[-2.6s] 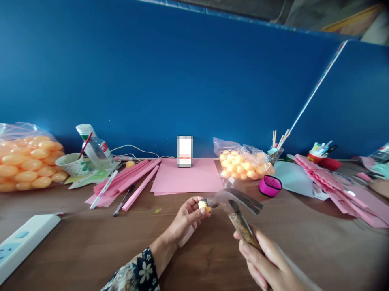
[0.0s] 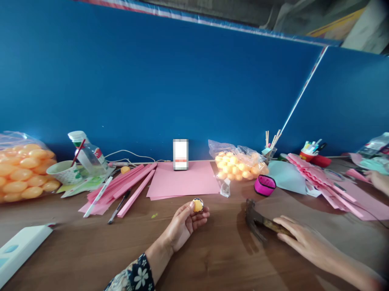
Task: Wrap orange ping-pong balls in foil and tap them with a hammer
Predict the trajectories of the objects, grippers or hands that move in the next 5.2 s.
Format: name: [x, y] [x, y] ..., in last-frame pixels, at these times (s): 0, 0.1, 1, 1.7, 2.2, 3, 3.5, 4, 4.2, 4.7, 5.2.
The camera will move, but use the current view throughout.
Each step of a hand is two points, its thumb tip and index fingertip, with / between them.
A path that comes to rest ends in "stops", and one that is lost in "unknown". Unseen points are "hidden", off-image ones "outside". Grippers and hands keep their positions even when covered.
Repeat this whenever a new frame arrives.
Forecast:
claw hammer with wooden handle: [275, 228] [276, 227] [299, 217] stops
right hand: [279, 233]/[273, 220] [280, 231]/[274, 220] [275, 209]/[269, 203] [226, 188]/[223, 190] [232, 186]/[229, 188] [231, 189]/[226, 190] [229, 188]/[225, 190] [231, 187]/[222, 189] [230, 186]/[224, 189] [212, 198]/[211, 200] [212, 196]/[210, 197]

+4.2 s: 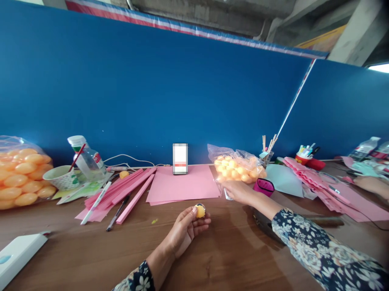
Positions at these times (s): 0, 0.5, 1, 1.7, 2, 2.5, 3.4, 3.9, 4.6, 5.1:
orange ping-pong ball with silver covering: [200, 211] [194, 207] [196, 209] [198, 209] [199, 210] [199, 210] [201, 196] stops
left hand: [196, 207]/[203, 210] [191, 205]/[197, 206] [191, 207]/[195, 207] [197, 208]/[200, 207] [198, 209]/[200, 208] [198, 210]/[199, 207] [201, 198]/[197, 191] stops
right hand: [230, 190]/[224, 193] [213, 202]/[212, 204] [212, 200]/[211, 201] [217, 209]/[212, 210] [216, 212]/[213, 209] [215, 212]/[213, 213] [211, 194]/[210, 196] [210, 196]/[210, 197] stops

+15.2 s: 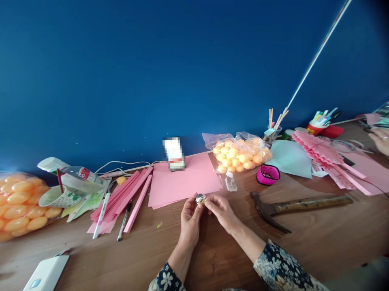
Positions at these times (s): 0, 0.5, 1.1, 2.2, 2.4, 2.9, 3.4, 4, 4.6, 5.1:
right hand: [206, 201]/[207, 206] [206, 202]/[206, 206] [206, 202]/[206, 206] [206, 202]/[206, 206] [205, 202]/[207, 206] [205, 202]/[207, 206] [206, 202]/[207, 206] [207, 202]/[208, 204] [206, 203]/[205, 197] [204, 205]/[204, 194]

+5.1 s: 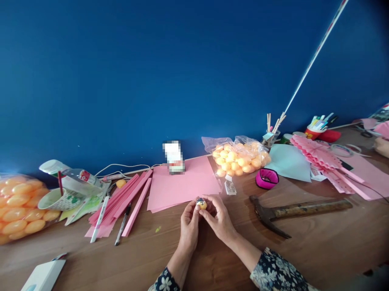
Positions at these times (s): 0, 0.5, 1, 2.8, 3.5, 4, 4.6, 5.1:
orange ping-pong ball with silver covering: [201, 205] [203, 206] [206, 214] [200, 209] [207, 213] stops
claw hammer with wooden handle: [295, 211] [295, 211] [295, 211] [281, 237] [280, 264] [274, 260] [266, 260] [260, 261]
left hand: [198, 207]/[199, 199] [199, 208]/[203, 200] [201, 213]/[209, 211] [198, 212]/[196, 198] [207, 218]/[204, 202] [208, 218]/[204, 202] [206, 219]/[205, 206] [206, 218]/[205, 206]
right hand: [203, 209]/[203, 197] [204, 210]/[203, 201] [206, 217]/[204, 209] [298, 248]/[278, 231] [266, 253]/[254, 245] [258, 247]/[251, 246] [248, 244]/[244, 245] [246, 246]/[243, 248]

